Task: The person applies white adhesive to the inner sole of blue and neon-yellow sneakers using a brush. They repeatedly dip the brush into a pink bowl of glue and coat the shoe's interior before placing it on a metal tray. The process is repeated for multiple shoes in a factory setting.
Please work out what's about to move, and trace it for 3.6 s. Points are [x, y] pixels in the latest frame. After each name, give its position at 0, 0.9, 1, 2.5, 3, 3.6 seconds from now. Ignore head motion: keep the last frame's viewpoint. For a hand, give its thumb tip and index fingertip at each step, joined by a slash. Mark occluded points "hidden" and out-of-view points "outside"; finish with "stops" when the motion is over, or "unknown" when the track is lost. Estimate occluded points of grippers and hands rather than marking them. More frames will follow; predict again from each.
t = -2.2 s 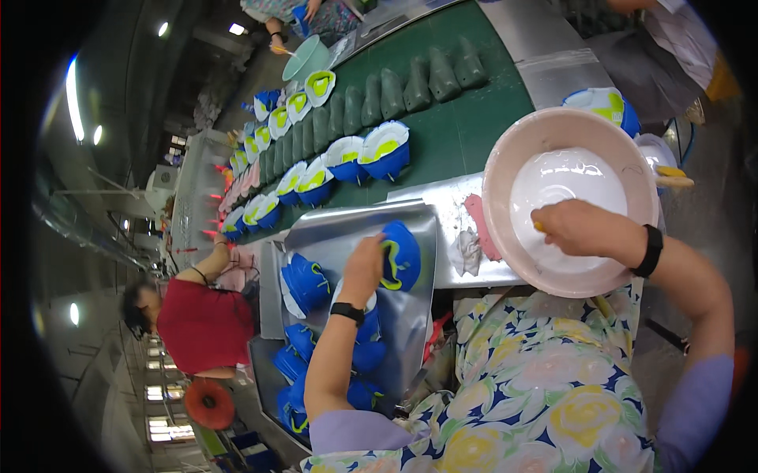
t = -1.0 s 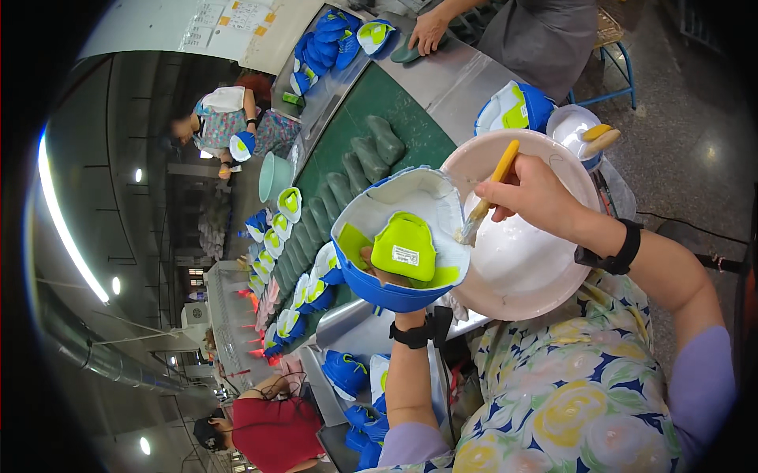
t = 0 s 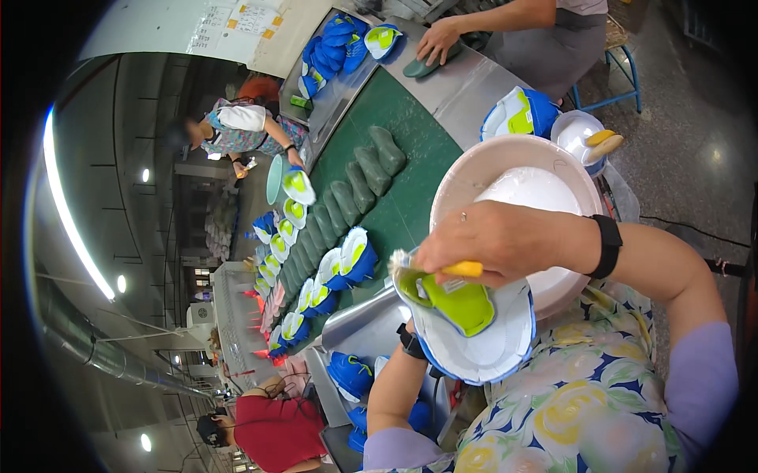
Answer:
yellow-handled glue brush: [441, 268] [481, 218] [471, 211] [507, 202] [517, 232] [499, 225]
blue and neon-yellow shoe upper: [468, 319] [433, 276] [434, 276] [360, 250] stops
blue and neon-yellow shoe upper: hidden hidden hidden [404, 380] [375, 340] [421, 312]
left hand: [429, 269]/[452, 252] [381, 263]/[398, 247] [382, 263]/[399, 247] [409, 366]/[391, 358] [364, 354]/[351, 335] [424, 331]/[424, 309]
right hand: [445, 284]/[436, 270] [477, 238]/[477, 219] [470, 237]/[471, 217] [503, 205]/[510, 198] [516, 243]/[514, 230] [505, 236]/[501, 225]

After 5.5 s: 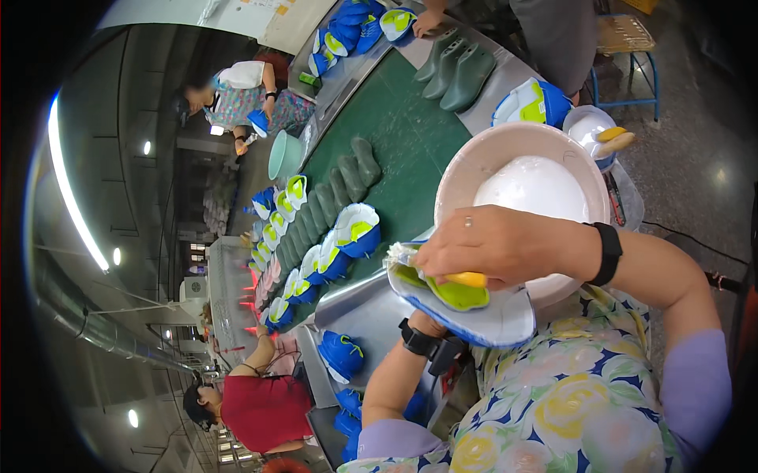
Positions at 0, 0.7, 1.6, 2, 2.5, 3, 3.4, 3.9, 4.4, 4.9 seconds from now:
yellow-handled glue brush: [441, 271] [465, 224] [468, 198] [478, 192] [489, 220] [490, 225] [440, 269] [466, 241] [469, 218] [498, 225]
blue and neon-yellow shoe upper: [462, 302] [456, 268] [442, 275] [434, 269] [409, 247] [417, 275] [468, 290] [449, 274] [456, 279] [436, 272]
left hand: [442, 268]/[462, 246] [440, 259]/[457, 254] [387, 243]/[409, 224] [386, 238]/[405, 216] [375, 248]/[375, 222] [378, 252]/[398, 232] [452, 256]/[474, 248] [439, 249]/[463, 237] [428, 259]/[441, 242] [420, 257]/[422, 240]
right hand: [465, 276]/[451, 271] [472, 238]/[470, 223] [474, 212]/[472, 194] [479, 208]/[487, 189] [479, 220]/[490, 218] [491, 244]/[486, 227] [455, 273]/[443, 267] [466, 249]/[460, 239] [472, 230]/[472, 216] [495, 239]/[499, 226]

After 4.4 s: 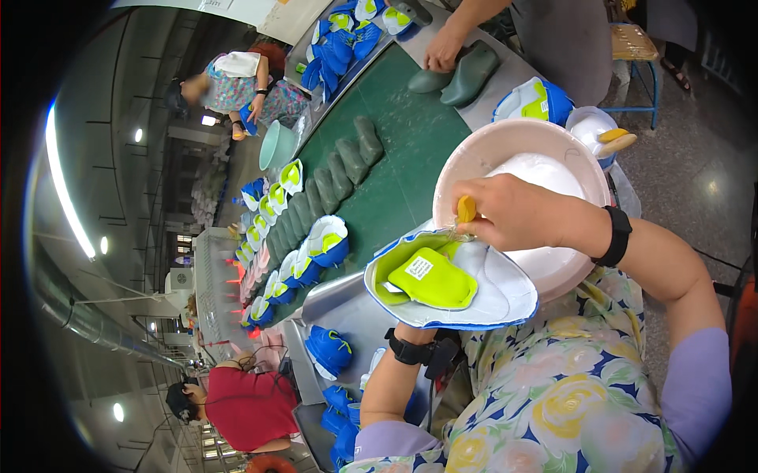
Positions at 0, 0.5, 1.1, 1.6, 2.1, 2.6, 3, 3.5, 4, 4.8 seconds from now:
yellow-handled glue brush: [465, 215] [495, 224] [538, 189] [557, 191] [531, 206] [530, 203] [511, 188] [524, 181] [503, 155] [508, 173]
blue and neon-yellow shoe upper: [450, 279] [428, 270] [356, 224] [344, 224] stops
blue and neon-yellow shoe upper: hidden hidden hidden hidden hidden [351, 348] [294, 354] [392, 264] [421, 219] [421, 229]
blue and neon-yellow shoe upper: [328, 351] [328, 351] [328, 351] [328, 351] [324, 326] [355, 320] stops
left hand: [419, 257]/[433, 240] [410, 255]/[413, 238] [363, 240]/[354, 234] [327, 270]/[307, 262] [326, 339]/[307, 324] [370, 351]/[360, 338] [278, 359]/[269, 346] [359, 267]/[364, 241] [376, 223]/[387, 199] [393, 224]/[398, 202]
right hand: [468, 227]/[468, 212] [491, 238]/[496, 224] [537, 188]/[542, 178] [557, 190]/[557, 177] [533, 211]/[535, 201] [528, 206]/[531, 195] [504, 197]/[511, 189] [524, 199]/[519, 185] [496, 162]/[510, 152] [505, 190]/[502, 170]

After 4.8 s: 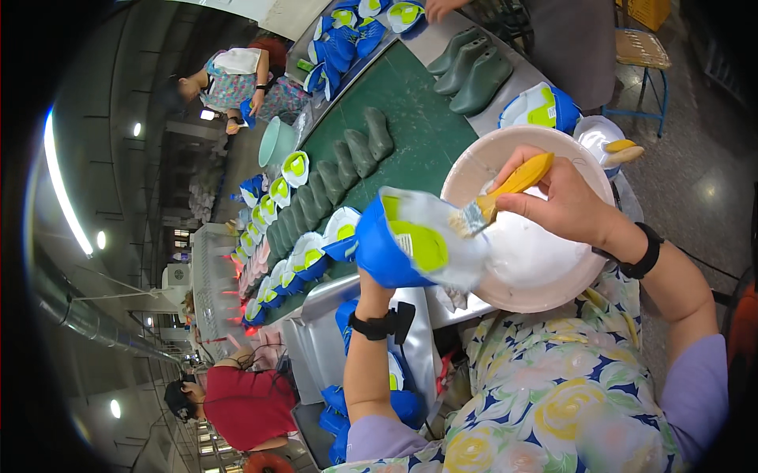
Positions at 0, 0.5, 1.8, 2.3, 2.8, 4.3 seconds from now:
yellow-handled glue brush: [503, 193] [460, 211] [503, 191] [533, 202] [506, 253] [489, 171]
blue and neon-yellow shoe upper: [341, 233] [341, 233] [341, 233] [332, 244] stops
blue and neon-yellow shoe upper: [418, 241] [459, 268] [408, 223] [356, 217] stops
blue and neon-yellow shoe upper: [347, 322] [347, 322] [347, 322] [347, 322] [367, 323] [439, 253]
left hand: [391, 236]/[396, 214] [423, 244]/[449, 231] [373, 234]/[378, 224] [359, 247]/[346, 235] [362, 342]/[363, 325] [397, 230]/[423, 210]
right hand: [501, 209]/[498, 190] [463, 229]/[461, 212] [500, 194]/[512, 188] [534, 199]/[536, 192] [509, 255]/[507, 245] [491, 186]/[491, 170]

